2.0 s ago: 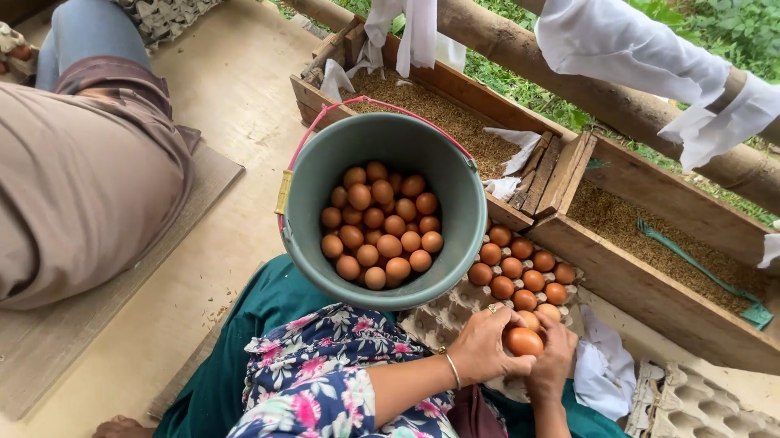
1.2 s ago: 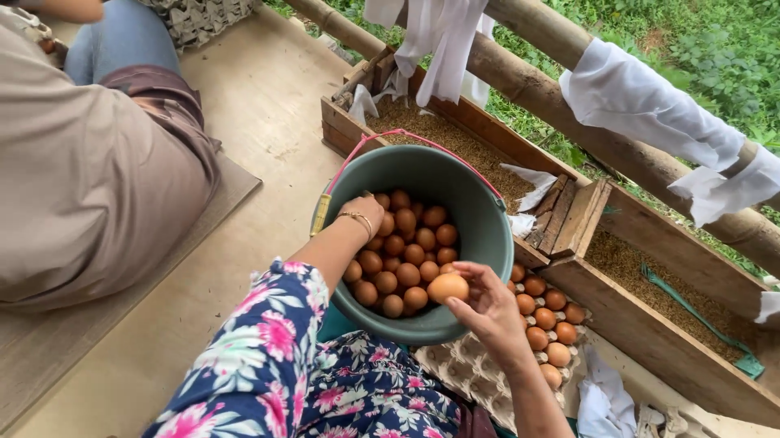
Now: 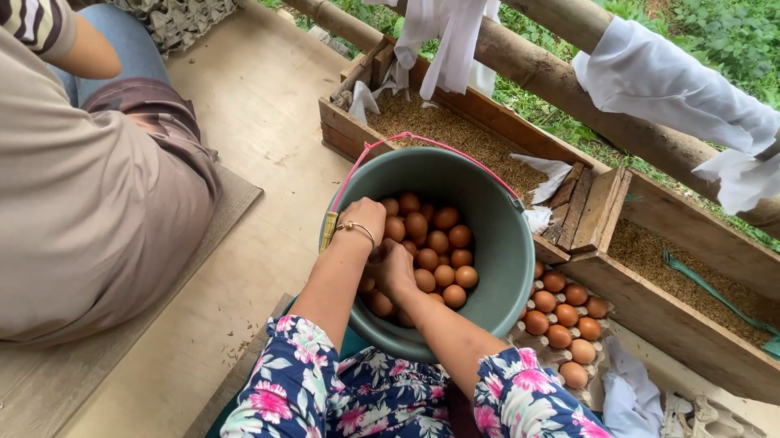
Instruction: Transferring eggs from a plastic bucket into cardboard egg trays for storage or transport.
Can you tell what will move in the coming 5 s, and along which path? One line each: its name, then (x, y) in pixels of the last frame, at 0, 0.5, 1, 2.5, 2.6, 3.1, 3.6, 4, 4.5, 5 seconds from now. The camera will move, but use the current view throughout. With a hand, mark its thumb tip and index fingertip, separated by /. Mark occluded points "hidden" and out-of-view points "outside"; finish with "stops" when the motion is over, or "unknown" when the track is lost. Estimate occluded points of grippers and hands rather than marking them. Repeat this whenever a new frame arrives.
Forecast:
light brown egg: (573, 375) (573, 375) (573, 375) (540, 409) (533, 410) (424, 240) hidden hidden hidden hidden
pale brown egg: (583, 352) (583, 352) hidden (587, 349) (587, 354) (580, 320) (450, 244) (444, 257) stops
left hand: (367, 218)/(370, 224) (370, 213)/(371, 218) (507, 258)/(499, 263) (550, 432)/(555, 397) (542, 434)/(545, 398) (430, 251)/(420, 227) (422, 218)/(425, 194) (419, 205)/(421, 185) (413, 223)/(414, 219) (425, 203)/(426, 204)
right hand: (360, 268)/(371, 260) (380, 270)/(379, 260) (617, 362)/(615, 342) (588, 363)/(597, 336) (587, 367)/(595, 341) (578, 349)/(583, 301) (447, 259)/(454, 235) (451, 268)/(451, 247) (451, 267)/(453, 245) (457, 250)/(447, 222)

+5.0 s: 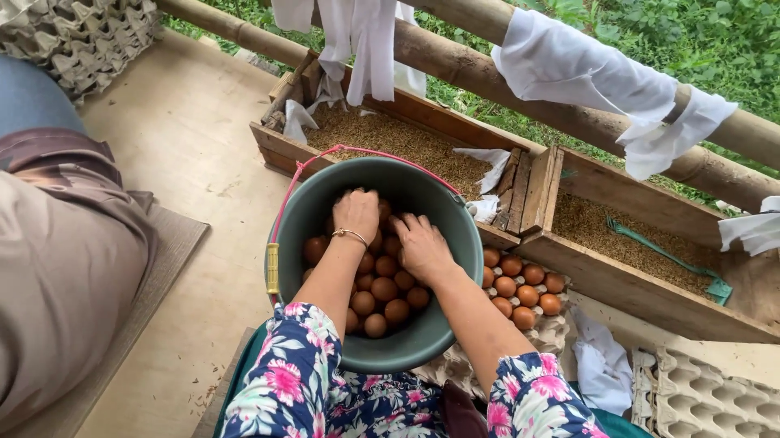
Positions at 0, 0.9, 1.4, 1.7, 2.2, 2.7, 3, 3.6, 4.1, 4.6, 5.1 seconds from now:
brown egg: (501, 308) (501, 308) (501, 308) hidden hidden hidden hidden (358, 261) hidden hidden hidden
brown egg: (523, 318) (523, 318) (523, 318) (523, 318) (523, 318) (527, 329) (531, 330) (479, 320) (350, 273) hidden hidden
left hand: (369, 204)/(371, 205) (362, 205)/(375, 205) (375, 209)/(373, 201) (427, 197)/(434, 185) (515, 328)/(524, 312) (518, 312)/(514, 309) (520, 313)/(518, 314) (357, 275)/(345, 247) (326, 256)/(324, 253) (319, 253)/(320, 256) (311, 256)/(313, 253)
right hand: (408, 246)/(395, 220) (401, 235)/(392, 210) (404, 231)/(389, 207) (497, 264)/(490, 234) (527, 339)/(532, 309) (526, 344)/(533, 319) (522, 341)/(542, 325) (472, 352)/(482, 306) (344, 292)/(351, 267) stops

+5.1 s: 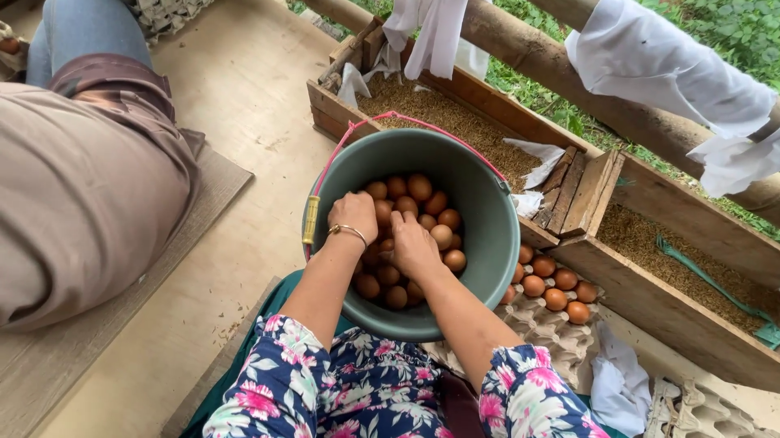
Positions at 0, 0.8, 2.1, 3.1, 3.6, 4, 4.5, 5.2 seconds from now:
brown egg: hidden hidden hidden hidden (582, 316) (412, 254) hidden hidden
brown egg: hidden hidden hidden hidden (555, 356) (370, 233) hidden hidden
left hand: (358, 211)/(359, 210) (360, 216)/(362, 210) (525, 271)/(526, 260) (500, 277)/(497, 264) (548, 373)/(546, 337) (365, 265)/(360, 242) (364, 244)/(363, 245) (359, 236)/(355, 241)
right hand: (386, 253)/(395, 227) (393, 256)/(395, 227) (530, 284)/(527, 280) (498, 298)/(512, 282) (589, 336)/(594, 300) (403, 271)/(411, 237) (381, 262)/(378, 248) (370, 262)/(372, 252)

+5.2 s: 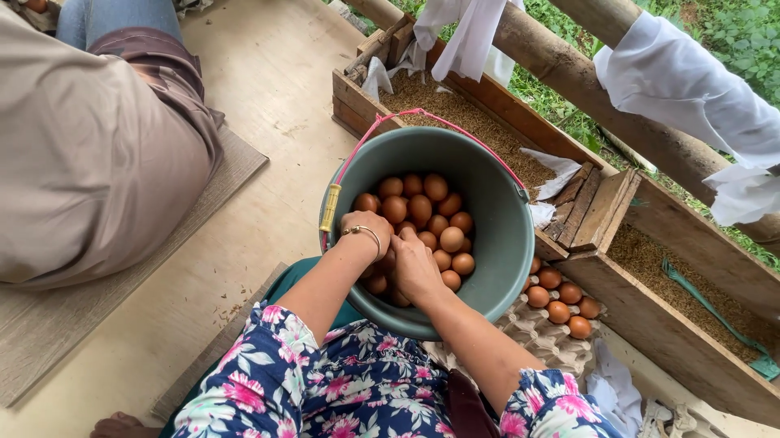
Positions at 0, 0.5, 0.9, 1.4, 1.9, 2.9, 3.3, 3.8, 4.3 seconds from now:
left hand: (378, 232)/(373, 236) (375, 239)/(372, 239) (377, 235)/(370, 236) (378, 237)/(371, 240) (378, 249)/(376, 244) (392, 258)/(383, 238) (411, 228)/(395, 229) (583, 345)/(604, 346) (574, 321)/(573, 323)
right hand: (388, 258)/(391, 248) (391, 269)/(393, 242) (389, 275)/(393, 239) (391, 272)/(394, 250) (393, 276)/(402, 259) (409, 270)/(410, 265) (478, 256)/(479, 256) (594, 363)/(608, 350) (566, 347)/(589, 333)

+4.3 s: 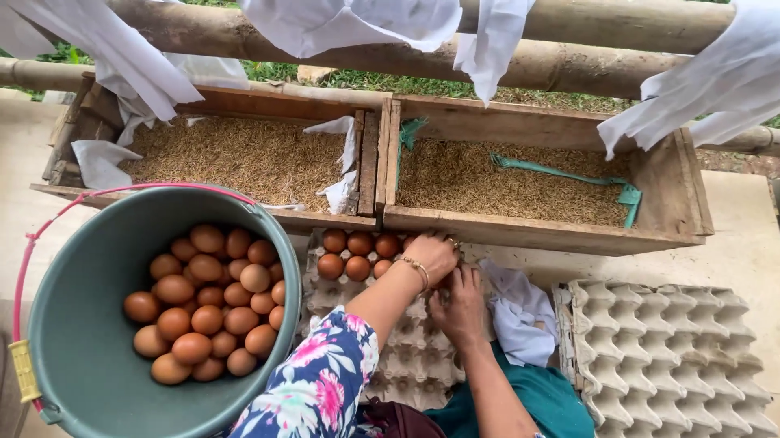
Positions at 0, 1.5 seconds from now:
left hand: (445, 257)/(448, 258) (341, 398)/(342, 356)
right hand: (437, 293)/(444, 270) (454, 312)/(466, 289)

